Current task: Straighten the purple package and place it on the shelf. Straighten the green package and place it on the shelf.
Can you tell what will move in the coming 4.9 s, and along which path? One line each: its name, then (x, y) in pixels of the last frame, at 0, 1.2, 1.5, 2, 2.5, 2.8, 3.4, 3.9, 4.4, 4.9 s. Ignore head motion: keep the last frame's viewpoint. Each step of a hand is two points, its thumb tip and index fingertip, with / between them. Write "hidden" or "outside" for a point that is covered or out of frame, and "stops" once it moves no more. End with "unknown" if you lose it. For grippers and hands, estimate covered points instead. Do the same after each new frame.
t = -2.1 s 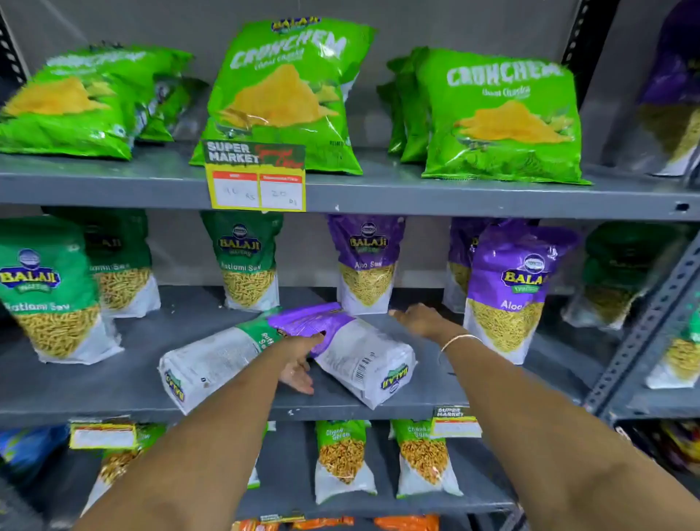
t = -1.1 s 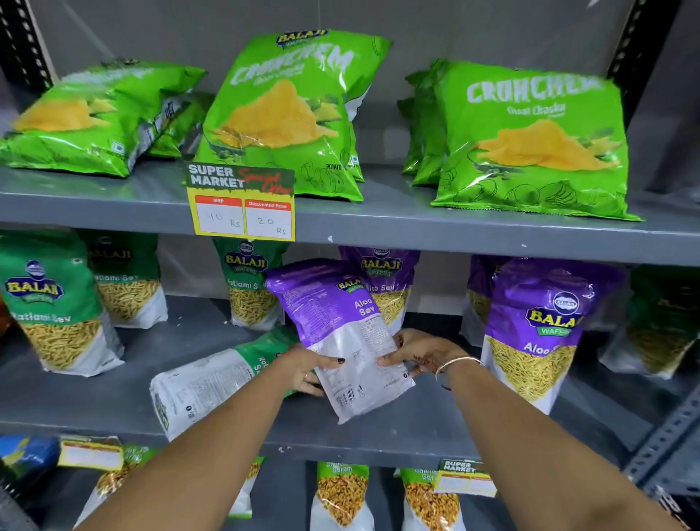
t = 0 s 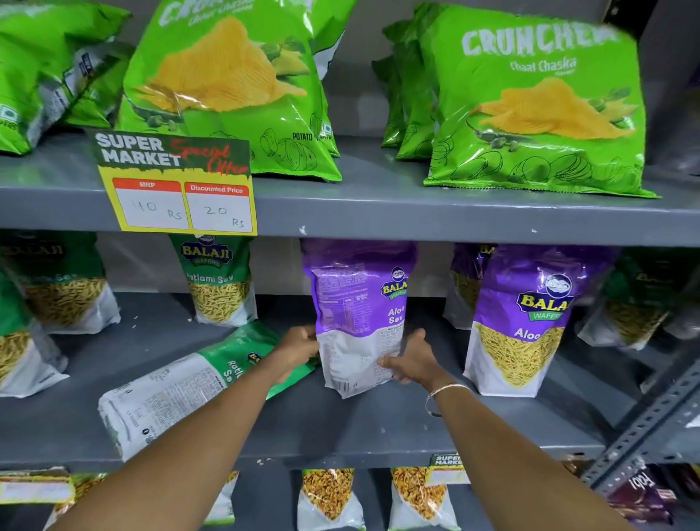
purple Aloo Sev pouch: (359, 315) (368, 310) (367, 311) (386, 312) stops
green Ratlami Sev pouch: (197, 385) (197, 385) (197, 385) (219, 385) (190, 397) (180, 399) (193, 321) (191, 311) (189, 322) (193, 318)
left hand: (325, 352)/(335, 340) (341, 356)/(331, 331) (344, 359)/(335, 332) (254, 338)/(242, 333) (169, 369)/(150, 389) (165, 394)/(150, 402) (166, 369)/(179, 339) (156, 378)/(163, 332) (163, 371)/(166, 328) (164, 366)/(171, 336)
right hand: (377, 363)/(406, 343) (385, 359)/(381, 332) (385, 356)/(380, 334) (353, 391)/(372, 400) (194, 385)/(225, 398) (172, 412)/(208, 407) (195, 350)/(222, 331) (204, 347)/(241, 334) (170, 394)/(189, 357) (209, 377)/(215, 341)

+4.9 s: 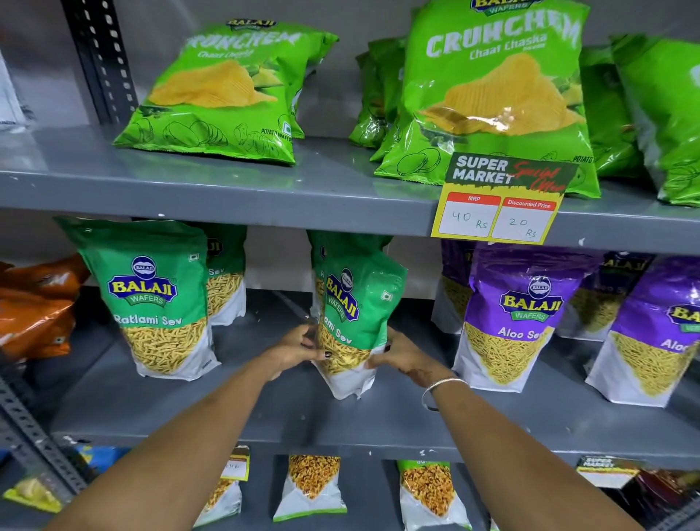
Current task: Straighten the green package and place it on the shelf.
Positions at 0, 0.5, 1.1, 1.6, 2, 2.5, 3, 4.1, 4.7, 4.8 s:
green Ratlami Sev pouch: (151, 299) (151, 299) (151, 299) (151, 299) (161, 297) (157, 321) (164, 321) (132, 329) stops
left hand: (324, 359)/(318, 332) (331, 356)/(319, 331) (296, 356)/(283, 348) (135, 356)/(121, 347) (146, 355)/(136, 329) (121, 384)/(119, 351) (119, 385)/(116, 352) (331, 358)/(315, 335) (333, 377)/(309, 351) (331, 382)/(308, 353)
right hand: (369, 371)/(362, 338) (357, 373)/(367, 331) (374, 395)/(389, 400) (193, 372)/(222, 335) (163, 362)/(189, 329) (145, 394)/(182, 351) (137, 396)/(181, 350) (368, 370)/(371, 341) (364, 385)/(366, 356) (360, 386)/(364, 357)

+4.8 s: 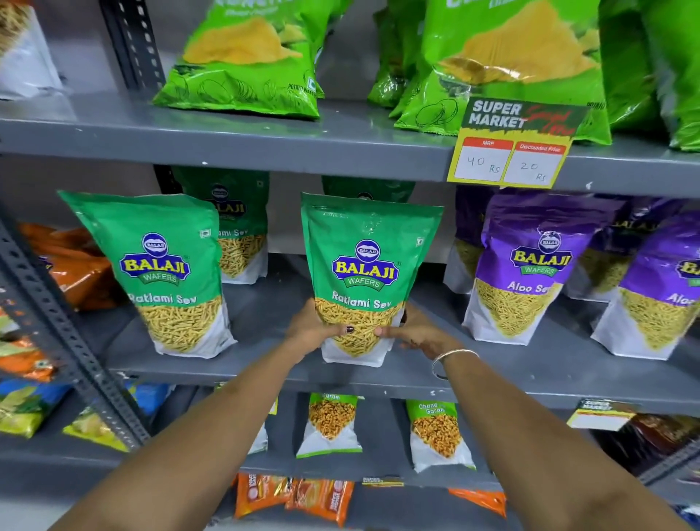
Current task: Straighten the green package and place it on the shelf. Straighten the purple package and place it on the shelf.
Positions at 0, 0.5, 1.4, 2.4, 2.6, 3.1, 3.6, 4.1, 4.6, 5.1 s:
purple Aloo Sev pouch: (529, 269) (529, 269) (506, 276) (521, 291) (528, 291) stops
green Ratlami Sev pouch: (363, 279) (345, 288) stops
purple Aloo Sev pouch: (658, 288) (658, 288) (658, 288) (658, 288) (658, 288) (658, 288) outside outside outside outside
left hand: (349, 330)/(326, 307) (382, 306)/(357, 268) (503, 315)/(473, 292) (512, 330)/(460, 299) (540, 321)/(511, 283) (627, 325)/(578, 295) (631, 333)/(607, 317) (671, 337)/(635, 321) (669, 251)/(684, 253) (653, 359)/(608, 336)
right hand: (376, 332)/(378, 309) (451, 340)/(468, 337) (534, 319)/(532, 306) (536, 333)/(531, 318) (574, 332)/(591, 337) outside/(696, 311) (671, 335)/(680, 308) outside/(693, 311) outside outside/(695, 341)

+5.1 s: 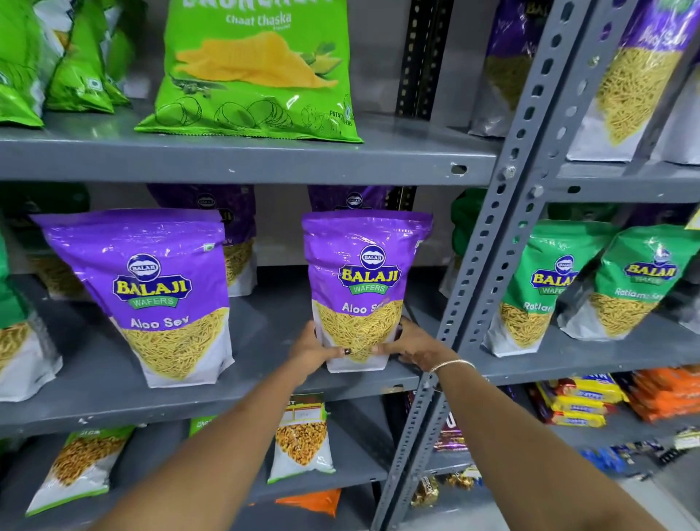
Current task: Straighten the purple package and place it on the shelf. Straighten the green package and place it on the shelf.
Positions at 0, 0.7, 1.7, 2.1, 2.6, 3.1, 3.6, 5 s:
purple Aloo Sev pouch: (153, 296) (153, 296) (153, 296) (153, 296) (179, 295) (188, 294) (209, 296) (209, 296)
green Ratlami Sev pouch: (20, 334) (20, 334) (20, 334) (20, 334) (20, 334) (20, 334) (20, 334) (8, 300)
left hand: (345, 352)/(323, 332) (345, 348)/(324, 331) (302, 360)/(298, 360) (123, 377)/(119, 364) (167, 359)/(158, 325) (171, 356)/(158, 326) outside outside
right hand: (375, 354)/(373, 330) (375, 347)/(382, 321) (376, 358)/(389, 363) (217, 373)/(237, 369) (196, 355)/(227, 330) (202, 356)/(215, 340) (75, 379)/(88, 388) (14, 361)/(62, 333)

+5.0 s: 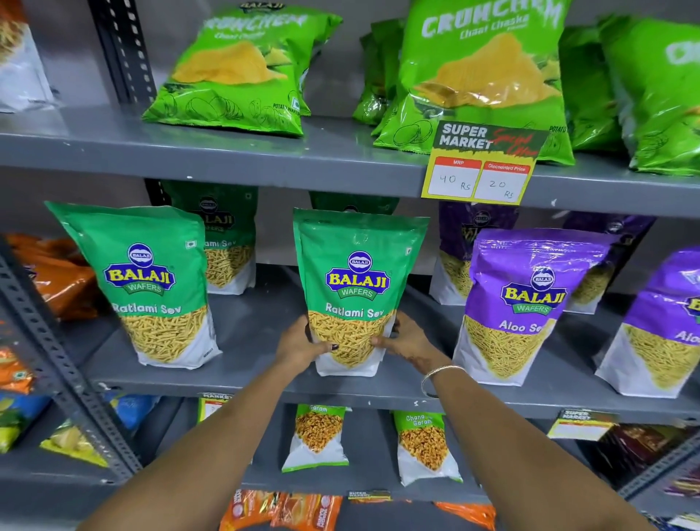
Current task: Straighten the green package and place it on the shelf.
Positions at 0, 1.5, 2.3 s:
green Ratlami Sev pouch: (148, 285) (165, 285) (165, 286)
left hand: (332, 345)/(316, 321) (156, 349)/(152, 324) (156, 350)/(152, 320)
right hand: (367, 344)/(378, 323) (169, 334)/(201, 313) (169, 333)/(216, 306)

